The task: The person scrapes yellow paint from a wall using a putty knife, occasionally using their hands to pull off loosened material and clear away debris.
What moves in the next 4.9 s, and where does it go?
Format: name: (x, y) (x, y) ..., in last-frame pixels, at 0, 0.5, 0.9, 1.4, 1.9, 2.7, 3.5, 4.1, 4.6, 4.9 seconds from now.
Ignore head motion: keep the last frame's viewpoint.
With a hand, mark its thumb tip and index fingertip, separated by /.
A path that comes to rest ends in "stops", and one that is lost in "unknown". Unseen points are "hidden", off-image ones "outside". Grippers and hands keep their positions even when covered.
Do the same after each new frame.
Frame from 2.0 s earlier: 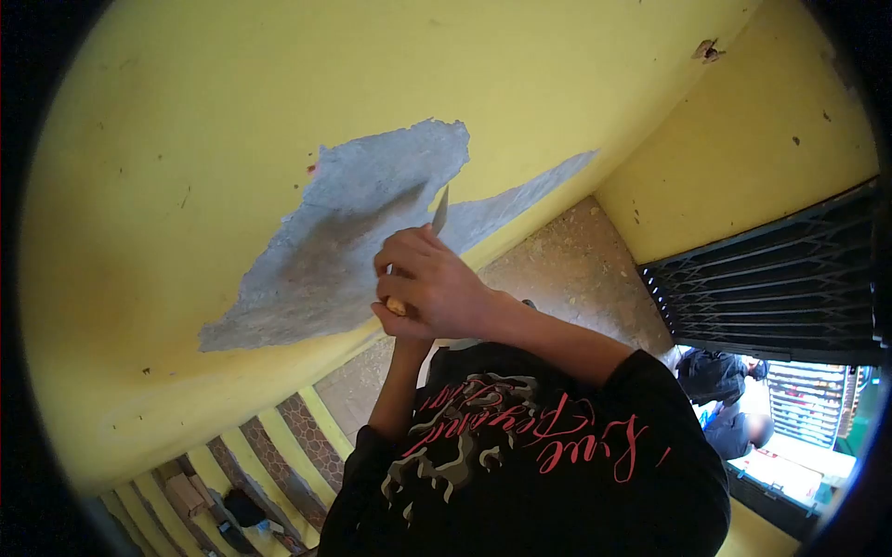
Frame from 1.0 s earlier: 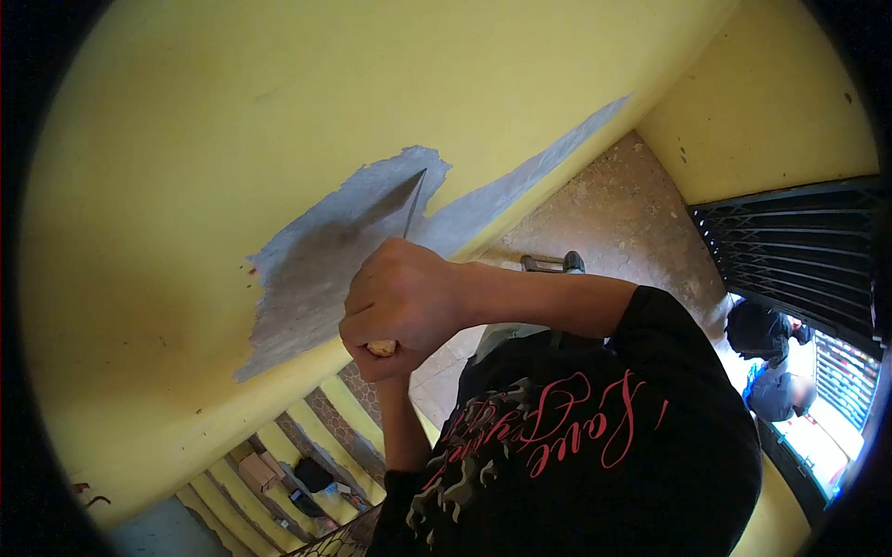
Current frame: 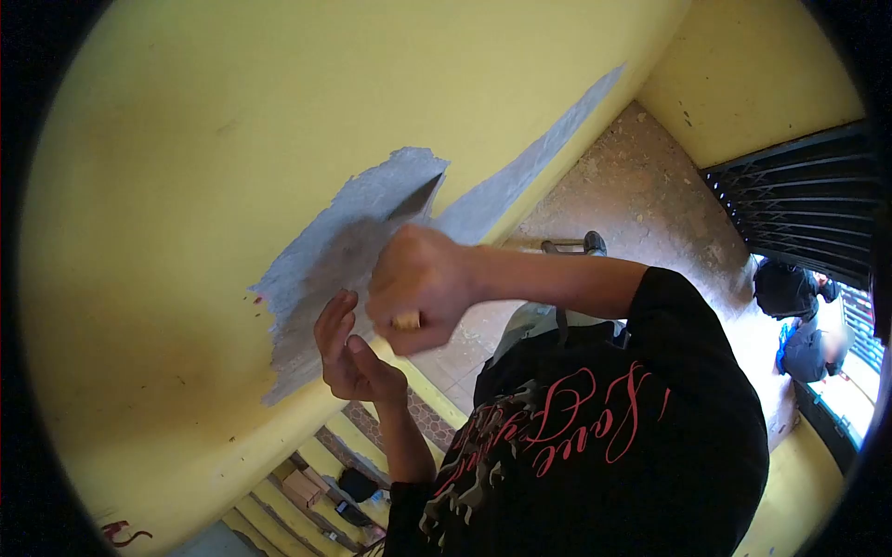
putty knife with wooden handle: (426, 216) (433, 214) (432, 215) (436, 221) (431, 227) (438, 222) (440, 220) (449, 206) (473, 194) (616, 242)
left hand: (351, 336)/(346, 310) (360, 332)/(361, 312) (374, 323)/(371, 309) (456, 281)/(448, 273) (425, 290)/(421, 275) (434, 286)/(431, 279) (434, 279)/(438, 277) (444, 278)/(452, 286) (452, 278)/(463, 285) (506, 286)/(513, 286)
right hand: (382, 315)/(409, 303) (380, 314)/(406, 300) (383, 324)/(411, 308) (390, 325)/(412, 311) (399, 326)/(416, 312) (393, 328)/(412, 313) (392, 324)/(414, 310) (396, 317)/(415, 305) (451, 252)/(467, 246) (629, 205)/(621, 203)

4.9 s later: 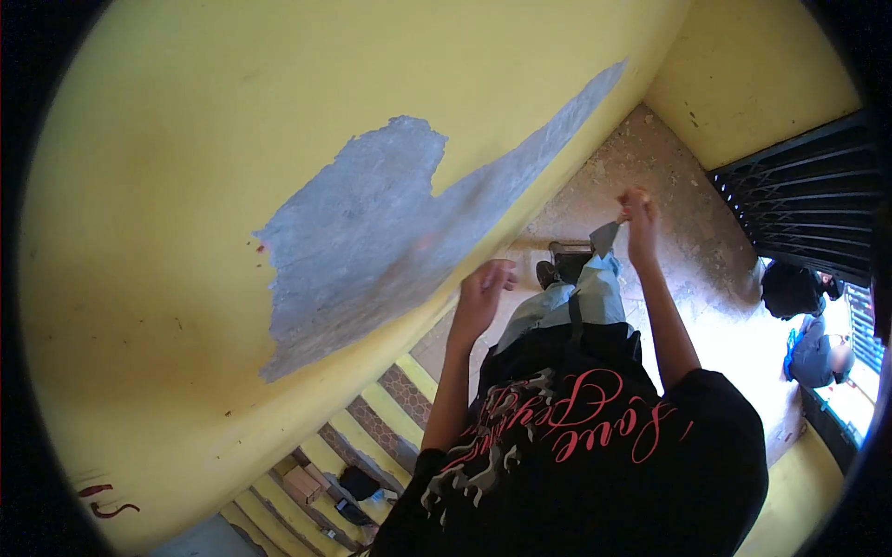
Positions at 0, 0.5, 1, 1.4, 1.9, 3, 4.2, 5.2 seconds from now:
putty knife with wooden handle: (615, 227) (550, 187) (430, 249) (416, 245) (422, 245) (431, 241) stops
left hand: (504, 265)/(512, 267) (552, 244)/(558, 226) (437, 276)/(436, 271) (425, 288)/(413, 273) (434, 289)/(422, 275) (447, 284)/(436, 273) (459, 276)/(433, 260) (449, 280)/(436, 266)
right hand: (626, 190)/(619, 189) (584, 233)/(578, 221) (465, 296)/(469, 276) (397, 273)/(430, 225) (412, 269)/(438, 219) (426, 262)/(447, 211) (431, 258)/(442, 207) (428, 257)/(443, 202)

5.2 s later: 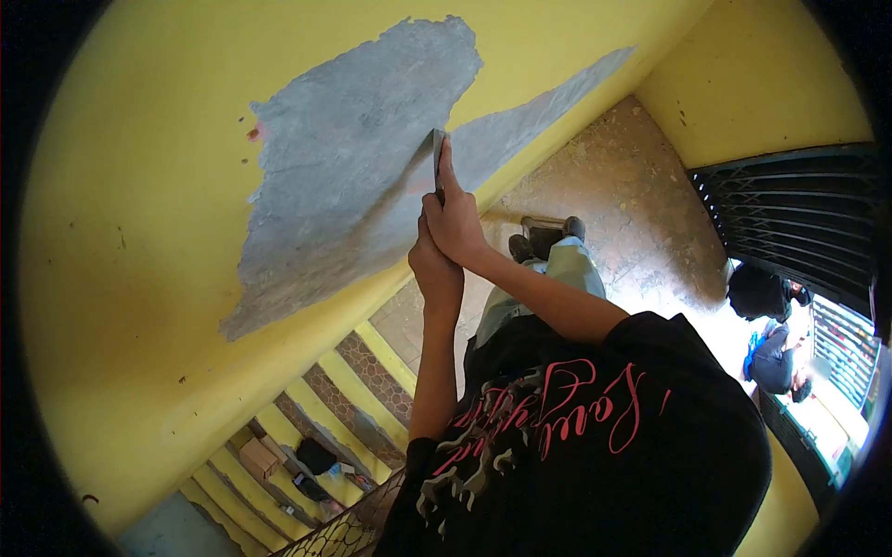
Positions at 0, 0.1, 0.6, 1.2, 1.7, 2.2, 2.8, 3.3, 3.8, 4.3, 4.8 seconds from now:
putty knife with wooden handle: (438, 178) (439, 178) (444, 175) (433, 183) (437, 179) (465, 137) (443, 176) (426, 192) (439, 177) (428, 187) (434, 182)
left hand: (452, 224)/(437, 208) (452, 223)/(438, 207) (454, 224)/(437, 208) (450, 225)/(436, 210) (454, 224)/(434, 205) (466, 188)/(454, 171) (456, 221)/(441, 210) (449, 231)/(431, 216) (447, 226)/(435, 213) (437, 233)/(424, 219) (444, 230)/(432, 216)
right hand: (430, 198)/(456, 139) (432, 196)/(457, 139) (432, 196)/(459, 139) (429, 202)/(453, 142) (418, 207)/(455, 143) (445, 163)/(486, 106) (430, 199)/(457, 142) (421, 210)/(448, 149) (429, 200)/(455, 140) (418, 208)/(446, 148) (424, 206)/(453, 146)

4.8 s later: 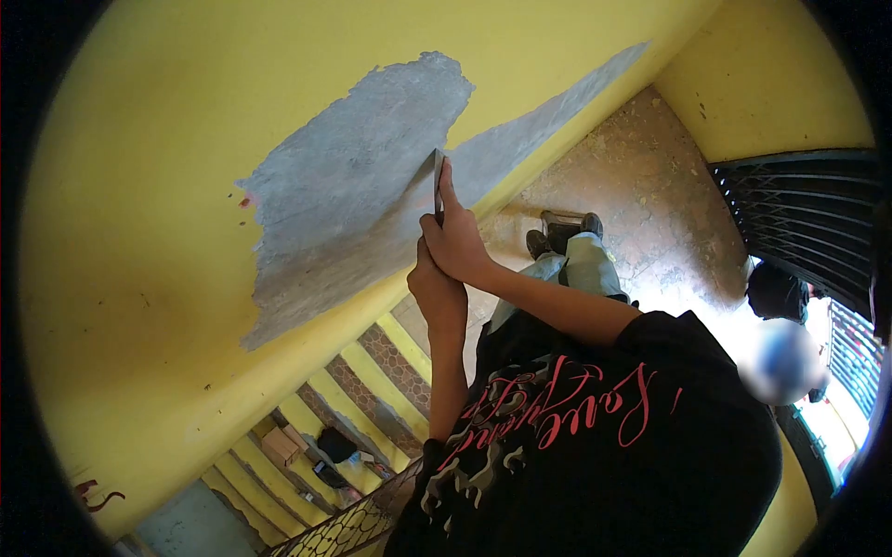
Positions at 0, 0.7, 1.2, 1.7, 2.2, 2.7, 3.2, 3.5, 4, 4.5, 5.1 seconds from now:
putty knife with wooden handle: (438, 199) (454, 177) (437, 200) (446, 195) (433, 192) (434, 181) (432, 185) (447, 166) (432, 176) (482, 211) (556, 185)
left hand: (448, 247)/(437, 233) (451, 229)/(441, 212) (448, 246)/(435, 229) (458, 240)/(445, 223) (440, 249)/(425, 226) (443, 234)/(436, 224) (435, 244)/(427, 231) (443, 231)/(434, 217) (437, 239)/(426, 225) (490, 232)/(503, 232) (513, 227)/(518, 200)
right hand: (429, 223)/(456, 162) (438, 202)/(471, 148) (427, 214)/(456, 162) (431, 200)/(463, 158) (427, 201)/(452, 169) (407, 233)/(438, 186) (405, 238)/(435, 189) (418, 220)/(450, 172) (409, 225)/(437, 182) (516, 233)/(517, 201) (549, 224)/(558, 222)

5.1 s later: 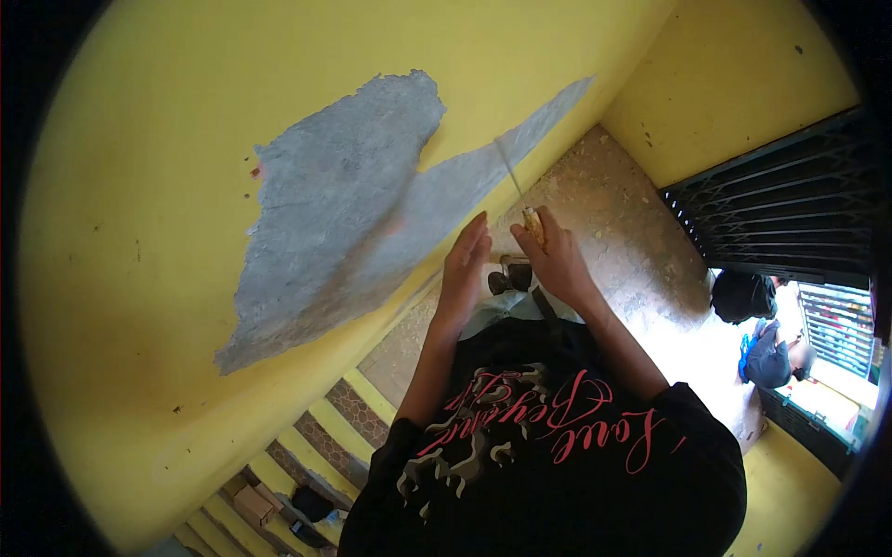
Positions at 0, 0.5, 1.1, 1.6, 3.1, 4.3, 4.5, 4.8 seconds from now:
putty knife with wooden handle: (521, 195) (419, 202) (415, 179) (401, 199) (413, 201) (389, 211) (403, 202) (401, 195)
left hand: (486, 236)/(487, 217) (341, 261)/(314, 226) outside (277, 57)/outside (275, 96)/(344, 29) (298, 102)/(325, 45) (296, 103)/(324, 45) (293, 107)/(330, 46)
right hand: (519, 229)/(526, 231) (416, 228)/(437, 190) (410, 193)/(422, 173) (400, 217)/(404, 201) (412, 212)/(409, 206) (394, 225)/(395, 211) (398, 222)/(397, 210) (403, 211)/(402, 200)

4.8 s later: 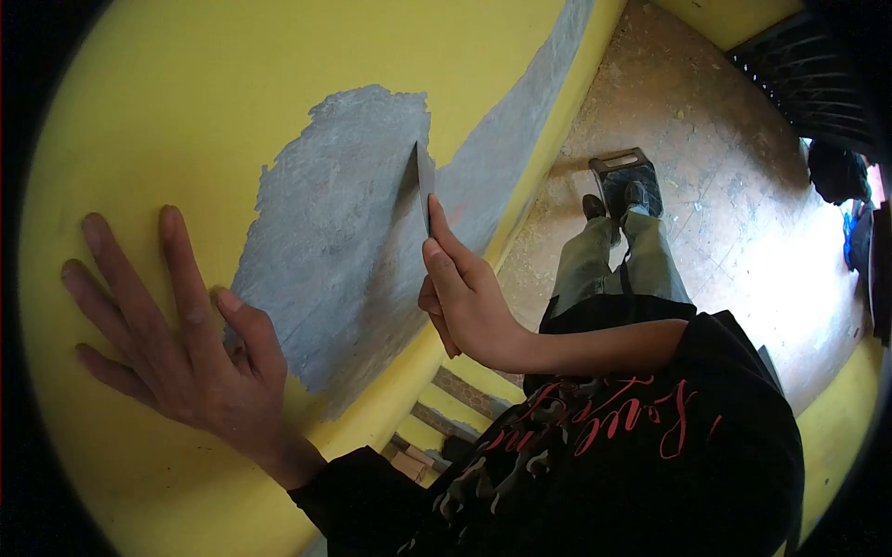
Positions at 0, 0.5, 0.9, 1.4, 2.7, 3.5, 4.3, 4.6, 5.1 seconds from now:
putty knife with wooden handle: (426, 212) (456, 163) (418, 227) (437, 232) (438, 209) (433, 213) (417, 241) (419, 255) (449, 245)
left hand: (203, 292)/(171, 203) (199, 294)/(169, 200) (199, 287)/(172, 197) (197, 288)/(171, 192) (192, 304)/(168, 207) (196, 307)/(169, 206) (200, 308)/(172, 211) (198, 310)/(172, 210) (201, 315)/(172, 215)
right hand: (433, 244)/(433, 208) (434, 218)/(442, 179) (418, 260)/(428, 215) (436, 293)/(442, 202) (430, 268)/(451, 177) (431, 280)/(446, 189) (421, 297)/(432, 204) (432, 306)/(430, 218) (465, 293)/(462, 212)

